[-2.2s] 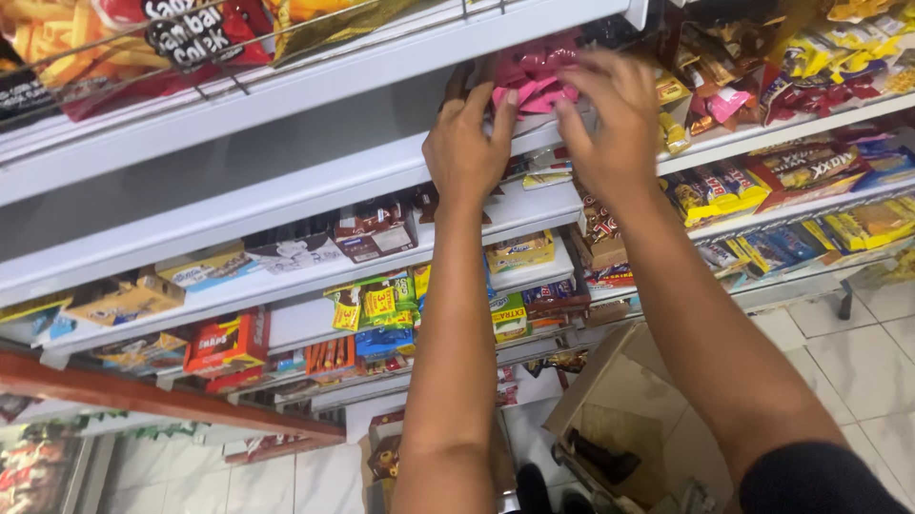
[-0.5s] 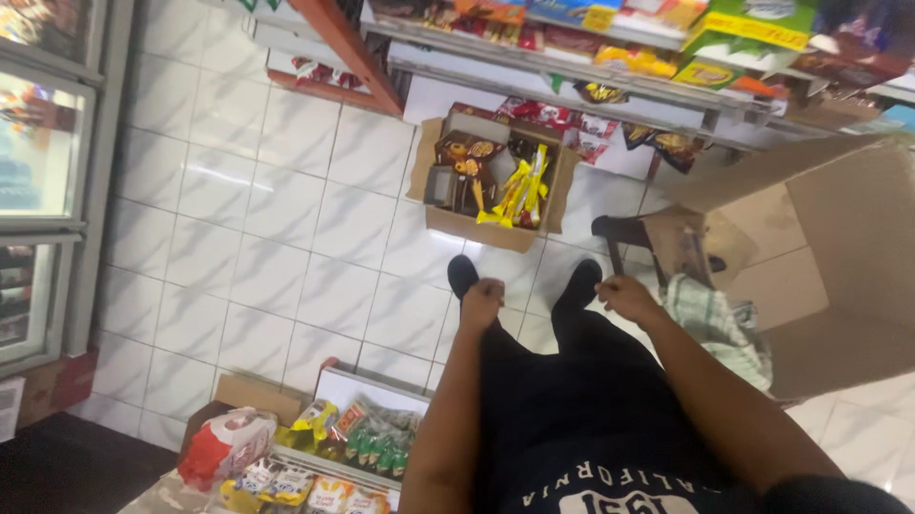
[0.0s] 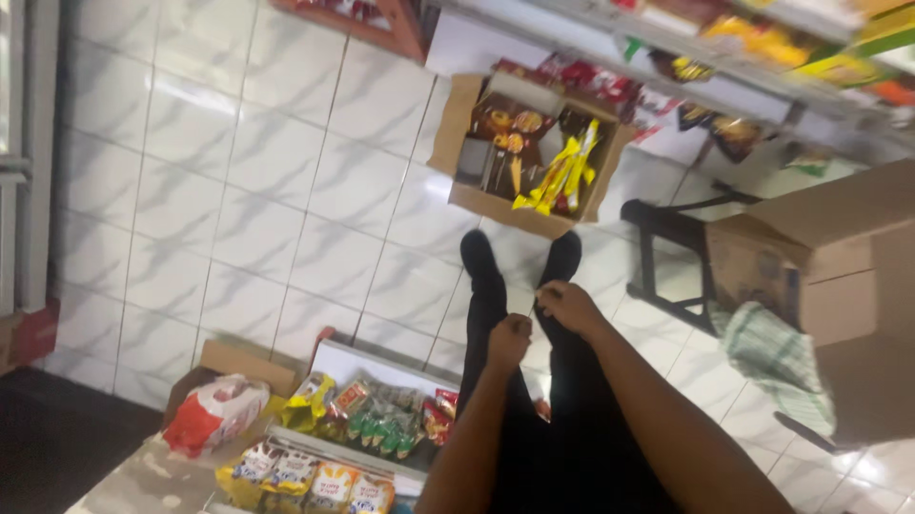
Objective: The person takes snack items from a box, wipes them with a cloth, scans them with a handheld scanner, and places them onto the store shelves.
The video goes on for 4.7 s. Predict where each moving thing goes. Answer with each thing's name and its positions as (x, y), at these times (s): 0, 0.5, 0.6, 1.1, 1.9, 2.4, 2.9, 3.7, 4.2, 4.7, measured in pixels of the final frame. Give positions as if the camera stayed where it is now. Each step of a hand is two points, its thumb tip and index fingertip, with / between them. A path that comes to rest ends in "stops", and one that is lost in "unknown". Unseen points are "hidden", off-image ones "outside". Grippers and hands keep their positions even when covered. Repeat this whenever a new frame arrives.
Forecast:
yellow Ahh snack display box: (473, 160) (473, 160) (476, 147) (491, 176) (573, 266) (610, 246) (710, 226) (636, 210) (611, 243) (621, 238)
white and green checked cloth: (776, 364) (776, 364) (776, 364) (776, 364) (780, 330) (770, 365) (837, 365) (727, 355) (831, 294) (784, 228)
left hand: (527, 319)/(529, 320) (527, 335)/(532, 344) (526, 334)/(531, 341) (522, 332)/(524, 333) (628, 281)/(615, 264) (702, 289)/(686, 274) (906, 359)/(875, 308) (837, 454)/(743, 373) (795, 453)/(759, 412) (769, 478)/(676, 385)
right hand: (541, 297)/(540, 297) (495, 183)/(498, 175) (481, 168)/(484, 154) (512, 202)/(518, 185) (822, 365)/(858, 350) (866, 398)/(863, 388) outside/(900, 387) (865, 350)/(843, 309) outside (885, 356)/(838, 312)

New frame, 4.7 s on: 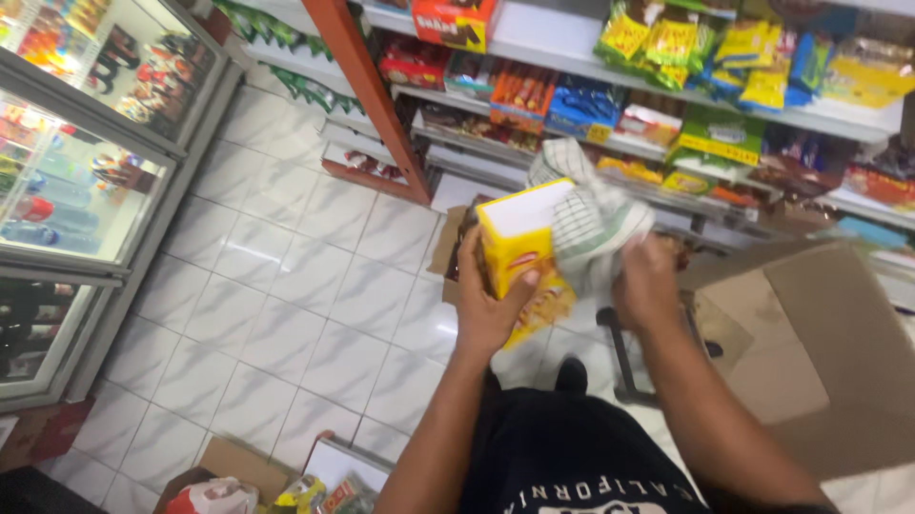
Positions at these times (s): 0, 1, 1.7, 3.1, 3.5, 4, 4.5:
yellow Ahh snack display box: (526, 260) (516, 306) (530, 315) (554, 326) (590, 373) (618, 338) (656, 300)
white and green checked cloth: (589, 217) (581, 271) (572, 268) (607, 226) (618, 291) (671, 350) (682, 287)
left hand: (533, 272)/(486, 223) (497, 261)/(507, 236) (524, 297)/(504, 234) (540, 318)/(532, 268) (576, 379)/(581, 305) (593, 295)/(589, 269) (663, 320)/(648, 267)
right hand: (608, 239)/(595, 232) (585, 275)/(592, 238) (565, 255)/(558, 230) (629, 230)/(613, 223) (624, 297)/(608, 286) (670, 326)/(643, 300) (693, 307)/(681, 278)

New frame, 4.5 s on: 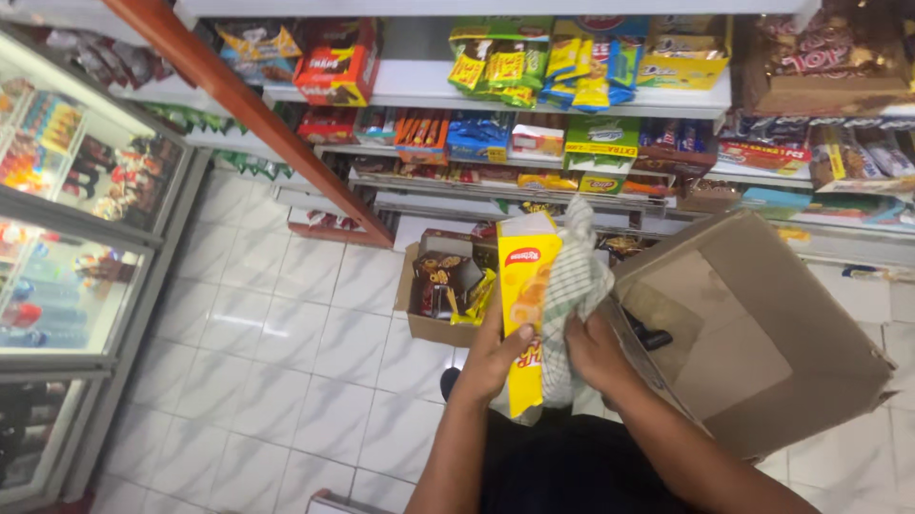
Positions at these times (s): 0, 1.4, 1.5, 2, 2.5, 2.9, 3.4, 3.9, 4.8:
yellow Ahh snack display box: (526, 311) (266, 317) (283, 298) (307, 286) (238, 297) (259, 305) (309, 305) (282, 318) (307, 302)
white and green checked cloth: (575, 293) (414, 367) (402, 362) (411, 360) (358, 365) (345, 379) hidden hidden (363, 420)
left hand: (528, 329)/(520, 282) (235, 338)/(261, 297) (261, 327)/(290, 288) (281, 314)/(318, 272) (215, 324)/(247, 278) (240, 318)/(258, 280) (299, 334)/(284, 276) (279, 320)/(235, 267) (264, 302)/(270, 249)
right hand: (572, 310)/(565, 285) (435, 326)/(426, 319) (426, 328)/(412, 329) (403, 369)/(401, 351) (360, 359)/(358, 341) (357, 383)/(334, 363) (365, 266)/(336, 250) (352, 262)/(318, 242) (352, 310)/(344, 298)

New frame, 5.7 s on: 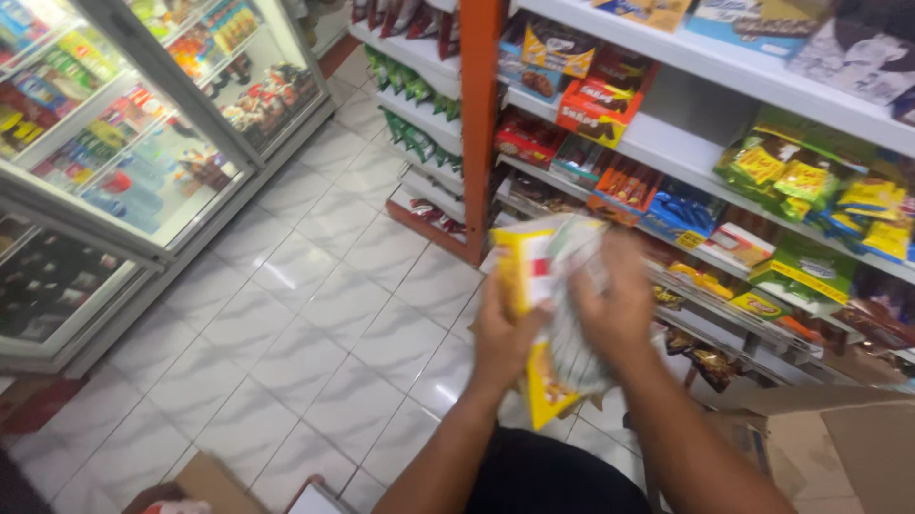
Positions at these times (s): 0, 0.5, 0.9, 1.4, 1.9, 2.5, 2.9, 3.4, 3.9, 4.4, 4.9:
yellow Ahh snack display box: (532, 317) (594, 324) (859, 355) outside outside outside outside outside outside outside outside
white and green checked cloth: (579, 303) (614, 447) (815, 476) outside outside outside outside outside outside outside outside
left hand: (540, 303)/(511, 263) (547, 291)/(578, 284) (766, 322)/(741, 284) outside outside outside outside outside outside outside outside
right hand: (579, 271)/(596, 243) (633, 390)/(631, 369) (829, 401)/(871, 371) outside outside outside outside outside outside outside outside

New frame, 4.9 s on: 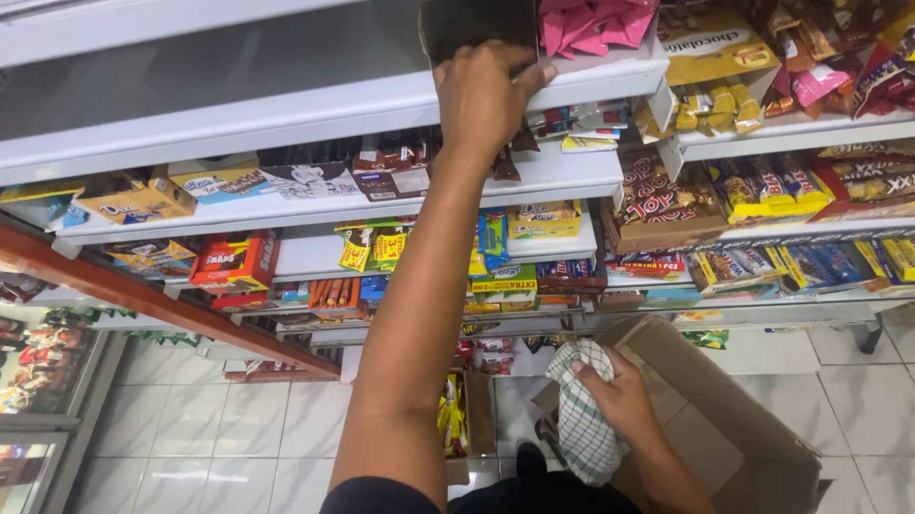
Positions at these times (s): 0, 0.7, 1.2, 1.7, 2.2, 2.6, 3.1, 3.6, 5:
yellow Ahh snack display box: (479, 29) (482, 33) (486, 33) (491, 32) (489, 30) (487, 32) (500, 31) (498, 28) hidden
white and green checked cloth: (585, 410) (584, 413) (581, 416) (581, 416) (581, 410) (580, 412) (566, 407) (577, 408) (463, 485)
left hand: (550, 70)/(531, 57) (538, 80)/(535, 65) (535, 99)/(534, 54) (539, 100)/(536, 61) (542, 101)/(539, 64) (541, 99)/(537, 63) (545, 108)/(550, 63) (551, 104)/(548, 54) (413, 447)/(424, 456)
right hand: (577, 365)/(574, 352) (575, 368)/(573, 352) (573, 372)/(570, 355) (572, 371)/(569, 354) (571, 367)/(568, 349) (567, 366)/(565, 348) (552, 363)/(550, 348) (564, 364)/(560, 348) (467, 484)/(486, 481)

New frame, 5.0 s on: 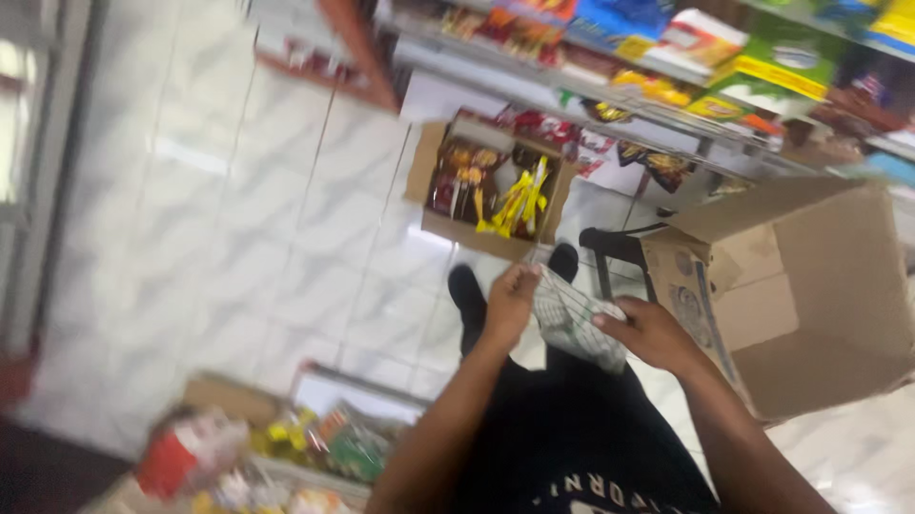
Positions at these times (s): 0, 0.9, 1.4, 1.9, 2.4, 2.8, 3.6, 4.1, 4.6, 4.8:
white and green checked cloth: (576, 317) (794, 393) (824, 377) (859, 400) (762, 379) (762, 379) (762, 379) (739, 379) (769, 385) (840, 367)
yellow snack stick packet: hidden hidden hidden hidden (506, 199) (506, 199) (520, 197) (524, 268) (705, 278) (723, 284)
left hand: (541, 266)/(546, 278) (763, 343)/(748, 343) (773, 344)/(757, 338) (687, 339)/(671, 338) (524, 292)/(525, 295) (495, 237)/(488, 235) (502, 229)/(501, 232) (506, 284)/(505, 284) (631, 285)/(632, 283) (661, 290)/(655, 286)
right hand: (598, 321)/(609, 321) (863, 396)/(839, 385) (853, 381)/(863, 371) (794, 349)/(788, 338) (554, 311)/(552, 312) (508, 249)/(509, 251) (600, 368)/(601, 372) (725, 378)/(740, 370) (794, 371)/(786, 373) (880, 349)/(861, 346)

